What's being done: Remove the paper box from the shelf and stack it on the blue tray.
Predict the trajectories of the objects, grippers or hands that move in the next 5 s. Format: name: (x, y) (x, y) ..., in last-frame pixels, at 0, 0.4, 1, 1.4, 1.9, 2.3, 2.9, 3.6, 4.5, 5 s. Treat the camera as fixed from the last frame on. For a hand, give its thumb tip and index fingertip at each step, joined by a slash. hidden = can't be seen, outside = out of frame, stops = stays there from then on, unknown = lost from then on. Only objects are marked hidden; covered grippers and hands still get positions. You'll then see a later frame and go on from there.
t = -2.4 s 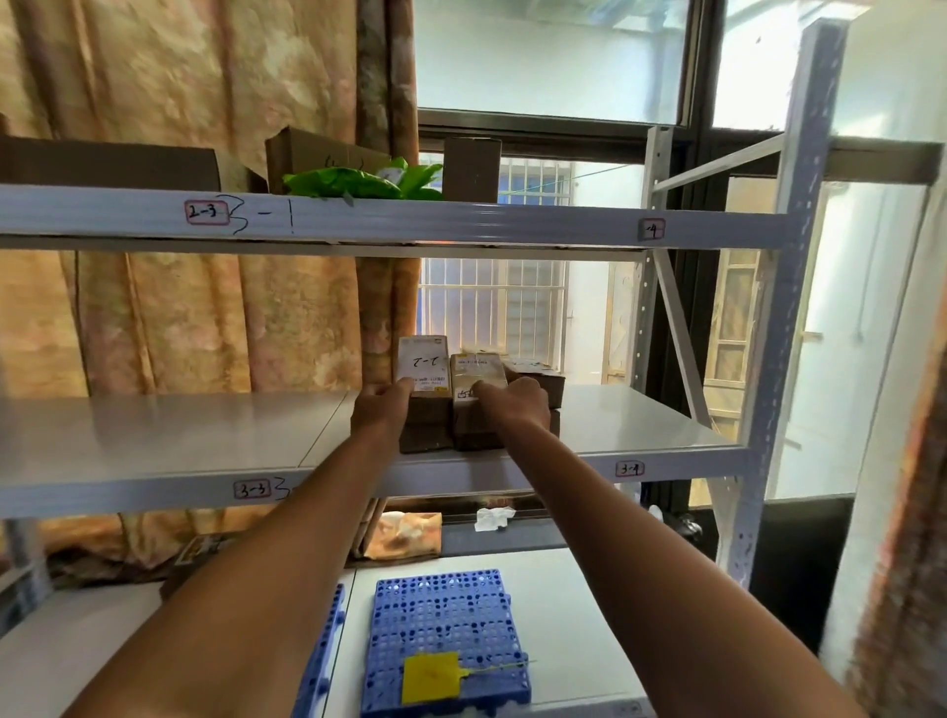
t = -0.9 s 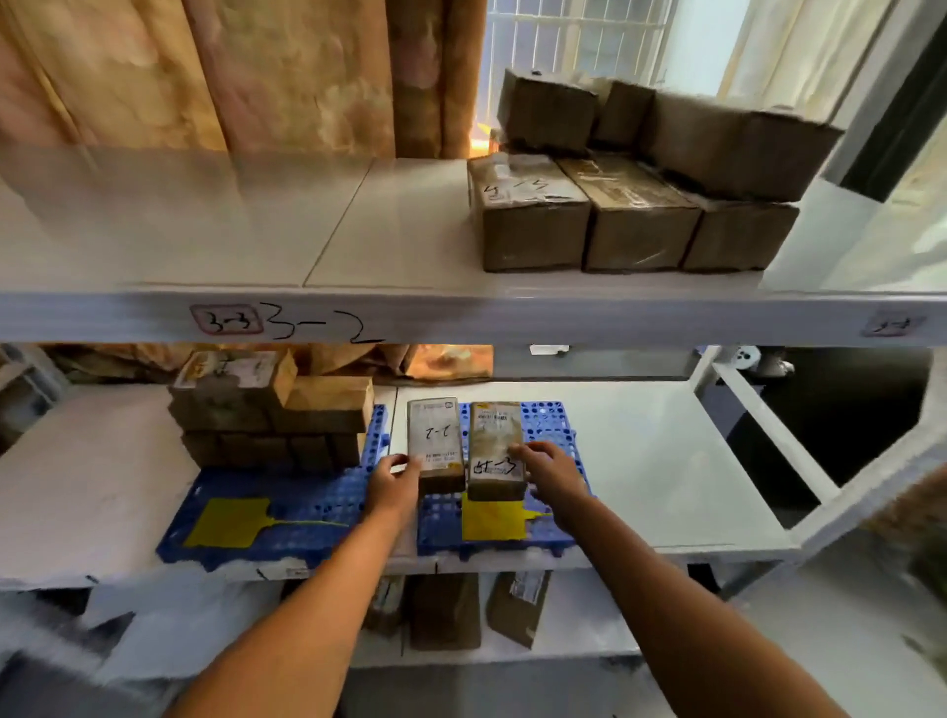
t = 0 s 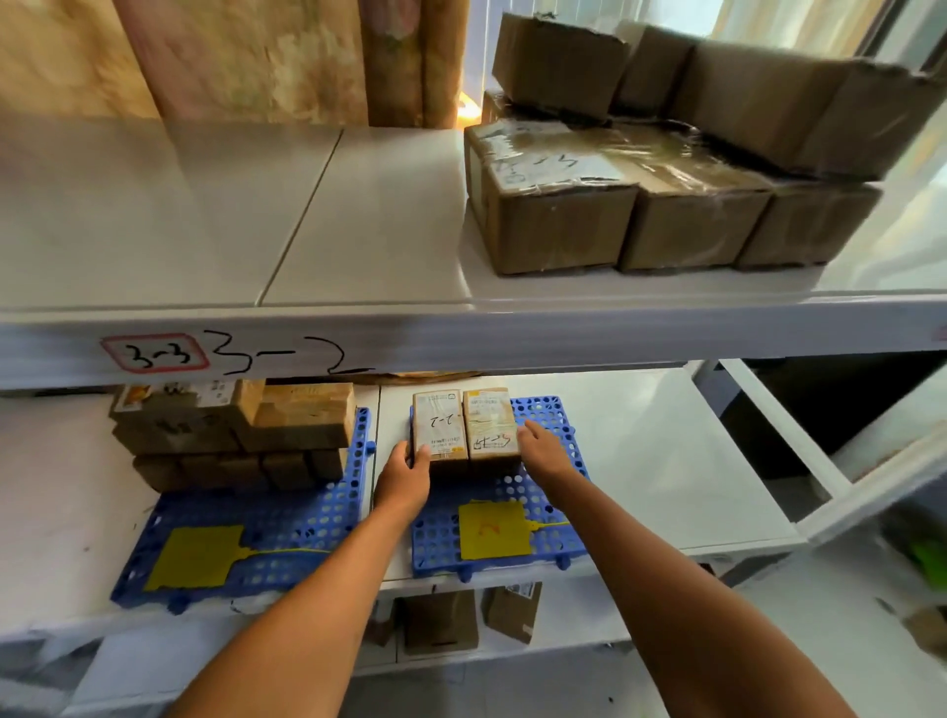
small cardboard box with white label 2-2: (440, 429) (452, 474) stops
small cardboard box with yellowish taped label: (491, 426) (507, 470) stops
small cardboard box marked 4-3: (550, 197) (550, 197) (550, 197) (550, 197) (552, 190) (517, 140) (505, 179) (452, 543) (431, 411) (441, 419)
small cardboard box with orange-white label 3-2: (684, 200) (684, 200) (684, 200) (684, 200) (669, 188) (702, 171) (730, 145) (546, 523) (494, 409) (495, 418)
left hand: (425, 446)/(414, 444) (457, 396)/(446, 367) (659, 362)/(581, 427) (590, 234)/(530, 159) (625, 160)/(510, 140) (598, 217)/(431, 144) (611, 290)/(462, 146) (477, 585)/(409, 525) (428, 406)/(397, 403) (437, 416)/(415, 410)
right hand: (523, 429)/(510, 437) (579, 390)/(563, 401) (651, 392)/(635, 428) (723, 239)/(767, 146) (649, 222)/(675, 199) (807, 160)/(762, 178) (890, 178)/(691, 251) (581, 590)/(573, 541) (511, 411)/(513, 420) (509, 424)/(506, 426)

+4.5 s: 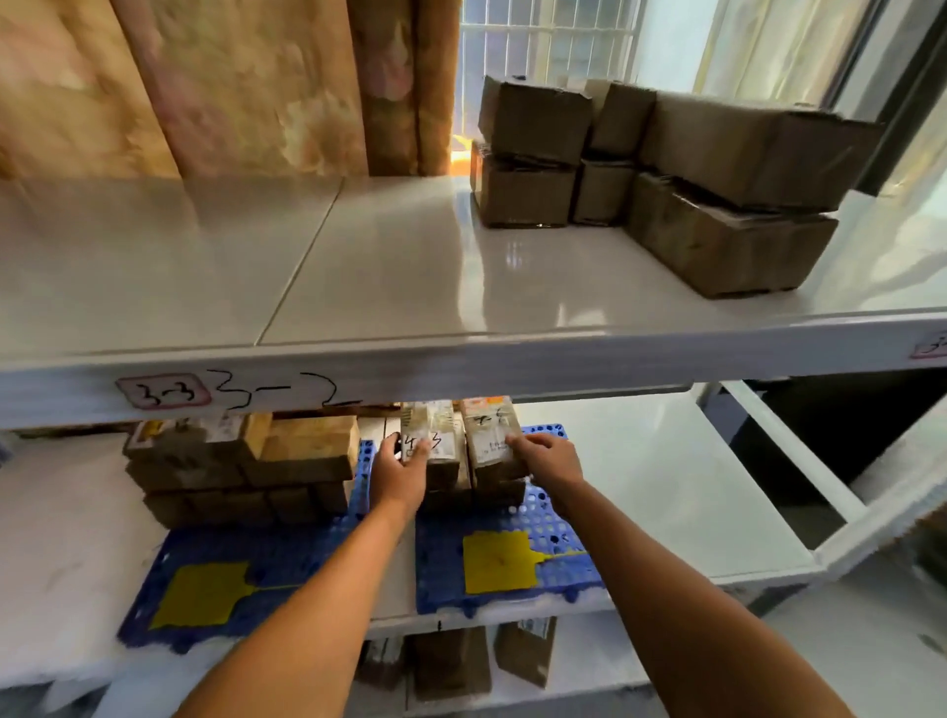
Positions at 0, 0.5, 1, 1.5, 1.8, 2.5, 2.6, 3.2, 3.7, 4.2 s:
small cardboard box marked 4-3: (431, 441) (441, 448) (444, 462) stops
cardboard box with white label 2-3: (758, 151) (758, 151) (758, 151) (758, 151) (758, 151) (758, 151) (758, 151) (796, 125) (671, 293) (534, 540)
long taped cardboard box with pale label: (728, 240) (728, 240) (728, 240) (728, 240) (728, 240) (728, 240) (728, 240) (745, 275) (709, 434) (482, 598)
left hand: (427, 436)/(398, 434) (437, 446)/(415, 441) (406, 422)/(392, 416) (496, 417)/(449, 395) (606, 242)/(562, 346) (727, 156)/(648, 219) (708, 129)/(632, 196) (766, 222)/(743, 165) (727, 459)/(649, 322) (482, 598)/(495, 563)
right hand: (509, 439)/(512, 448) (508, 452)/(505, 455) (545, 426)/(540, 430) (555, 439)/(550, 426) (636, 369)/(622, 394) outside/(885, 175) outside/(863, 162) (934, 135)/(815, 157) (850, 372)/(758, 356) (623, 621)/(586, 589)

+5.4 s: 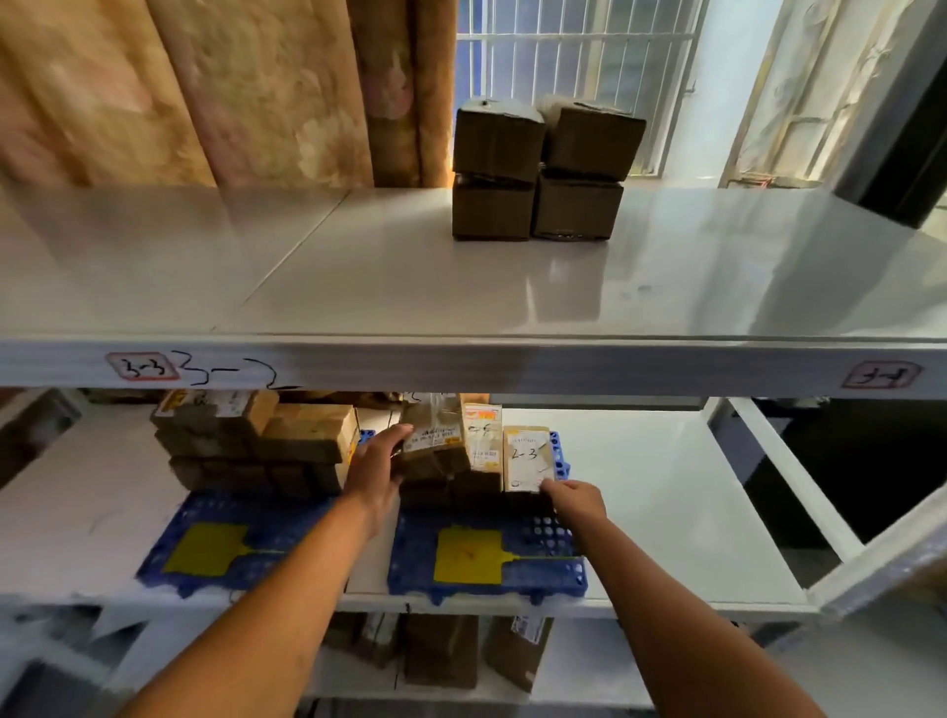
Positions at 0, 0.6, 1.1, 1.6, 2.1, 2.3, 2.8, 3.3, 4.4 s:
small cardboard box marked 4-3: (426, 463) (426, 463) (422, 436) (422, 448) (422, 460) stops
cardboard box with white label 2-3: (528, 462) (528, 500) stops
long taped cardboard box with pale label: (432, 437) (554, 441) (525, 445) (525, 465) stops
small cardboard box with white label 3-4: (499, 141) (499, 141) (499, 141) (499, 141) (499, 141) (499, 141) (499, 141) (502, 130) (433, 419)
small cardboard box with yellow sticker: (592, 139) (592, 139) (592, 139) (592, 139) (592, 139) (592, 139) (592, 139) (582, 131) (666, 395)
left hand: (408, 429)/(416, 430) (487, 410)/(489, 408) (416, 452)/(402, 446) (445, 412)/(450, 398) (460, 447)/(460, 417) (394, 431)/(433, 417) (387, 179)/(400, 181) (451, 92)/(450, 121) (335, 556)/(338, 418)
right hand: (543, 484)/(543, 494) (557, 434)/(572, 436) (528, 442)/(546, 451) (577, 411)/(570, 448) (498, 438)/(514, 457) (503, 448)/(518, 453) (633, 150)/(658, 143) (632, 92)/(649, 137) (707, 516)/(729, 490)

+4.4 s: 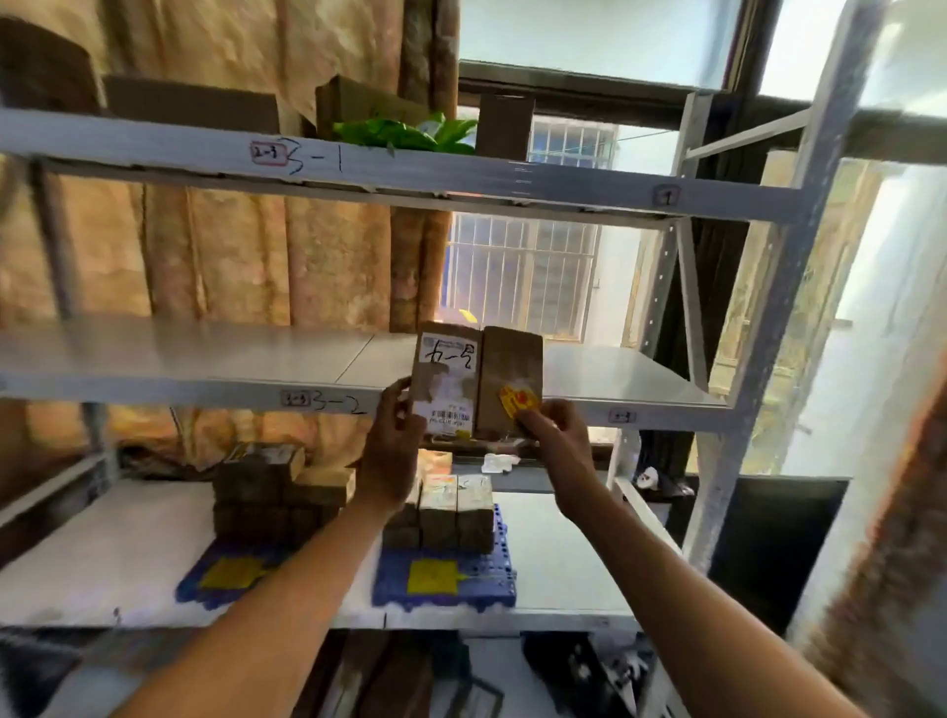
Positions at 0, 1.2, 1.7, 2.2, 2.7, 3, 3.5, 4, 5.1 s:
small cardboard box with white label 3-4: (445, 382) (410, 480) (411, 477) stops
small cardboard box with yellow sticker: (509, 385) (454, 474) stops
small cardboard box with orange-printed label: (458, 342) (458, 342) (458, 342) (458, 342) (458, 342) (458, 342) (458, 342) (460, 338) (451, 485)
small plain taped cardboard box: (498, 344) (498, 344) (498, 344) (498, 344) (498, 344) (498, 344) (498, 344) (495, 333) (511, 489)
left hand: (421, 410)/(419, 383) (394, 471)/(393, 486) (400, 476)/(390, 479) (395, 468)/(390, 468) (427, 456)/(421, 444) (441, 395)/(431, 387) (436, 333)/(426, 353) (450, 328)/(436, 350) (440, 521)/(426, 494)
right hand: (520, 417)/(530, 416) (464, 468)/(470, 474) (462, 475)/(470, 479) (483, 473)/(488, 483) (476, 475)/(483, 476) (474, 412)/(484, 406) (501, 338)/(523, 344) (505, 328)/(508, 337) (517, 526)/(535, 497)

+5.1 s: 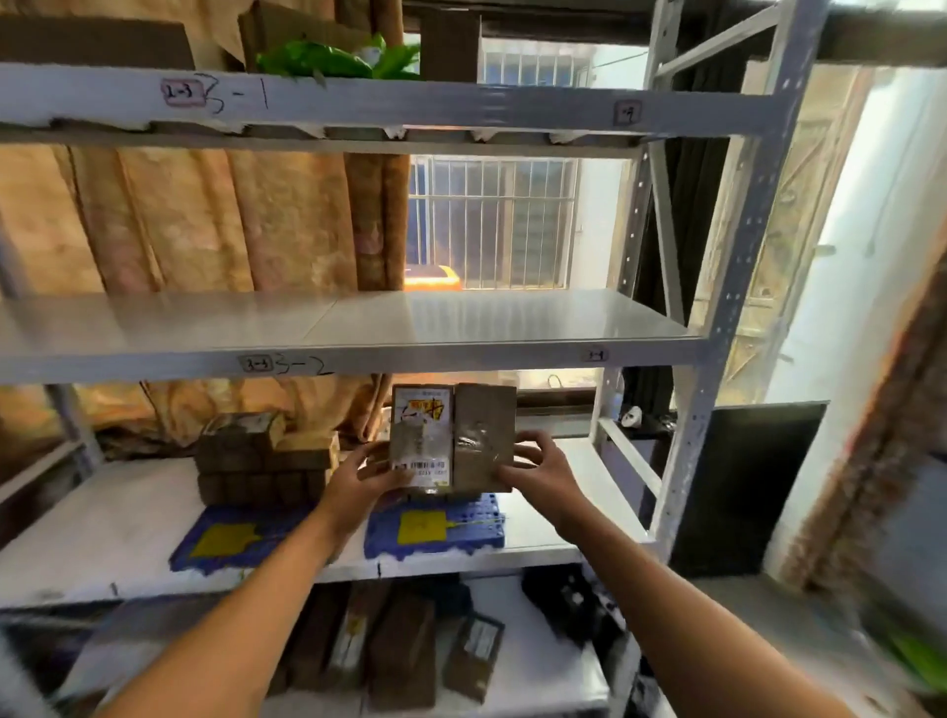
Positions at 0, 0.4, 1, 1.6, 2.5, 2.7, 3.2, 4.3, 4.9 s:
small cardboard box with orange-printed label: (422, 437) (365, 431) (398, 424) (394, 425) (429, 420) stops
small plain taped cardboard box: (484, 437) (477, 429) (437, 421) (431, 421) (467, 418) stops
blue perforated tray with yellow tag: (435, 520) (435, 520) (435, 520) (435, 520) (435, 520) (435, 520) (435, 520) (435, 520) (455, 516)
left hand: (412, 473)/(398, 448) (358, 448)/(358, 453) (386, 409)/(386, 423) (385, 409)/(382, 421) (379, 455)/(394, 457) (377, 457)/(394, 459) (383, 458)/(400, 460) (356, 493)/(369, 509) (380, 492)/(400, 509)
right hand: (491, 471)/(509, 443) (482, 444)/(498, 441) (443, 413)/(446, 419) (440, 405)/(448, 421) (477, 448)/(464, 458) (477, 448)/(464, 458) (481, 449)/(468, 459) (510, 491)/(500, 494) (515, 506)/(507, 507)

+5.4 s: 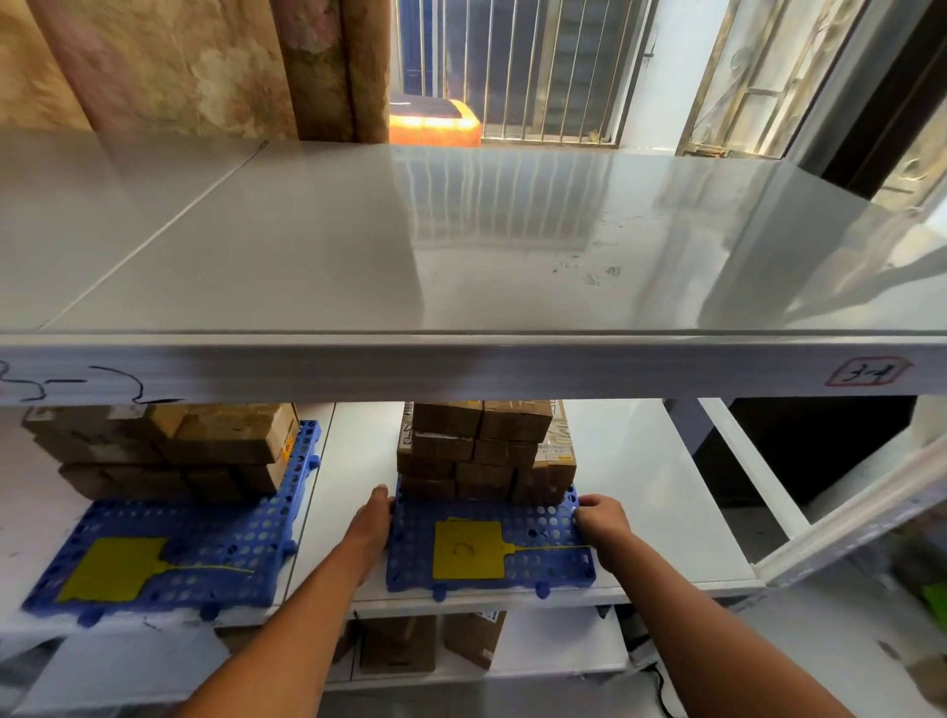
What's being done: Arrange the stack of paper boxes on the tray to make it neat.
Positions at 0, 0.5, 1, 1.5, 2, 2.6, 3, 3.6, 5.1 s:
flat tan cardboard box: (228, 434) (228, 434) (228, 434) (228, 434) (219, 429) (224, 426) (206, 429) (207, 429) (220, 431)
left hand: (384, 488)/(413, 508) (349, 509)/(362, 519) (22, 607)/(69, 598) outside (42, 432)/(83, 432) (38, 433)/(74, 431) (34, 431)/(74, 429) (31, 435)/(68, 441) (38, 425)/(75, 428)
right hand: (580, 518)/(566, 512) (590, 509)/(591, 516) (361, 576)/(367, 594) (263, 424)/(302, 421) (271, 407)/(280, 424) (270, 411)/(293, 420) (252, 416)/(262, 426) (254, 413)/(255, 426) (273, 407)/(278, 420)

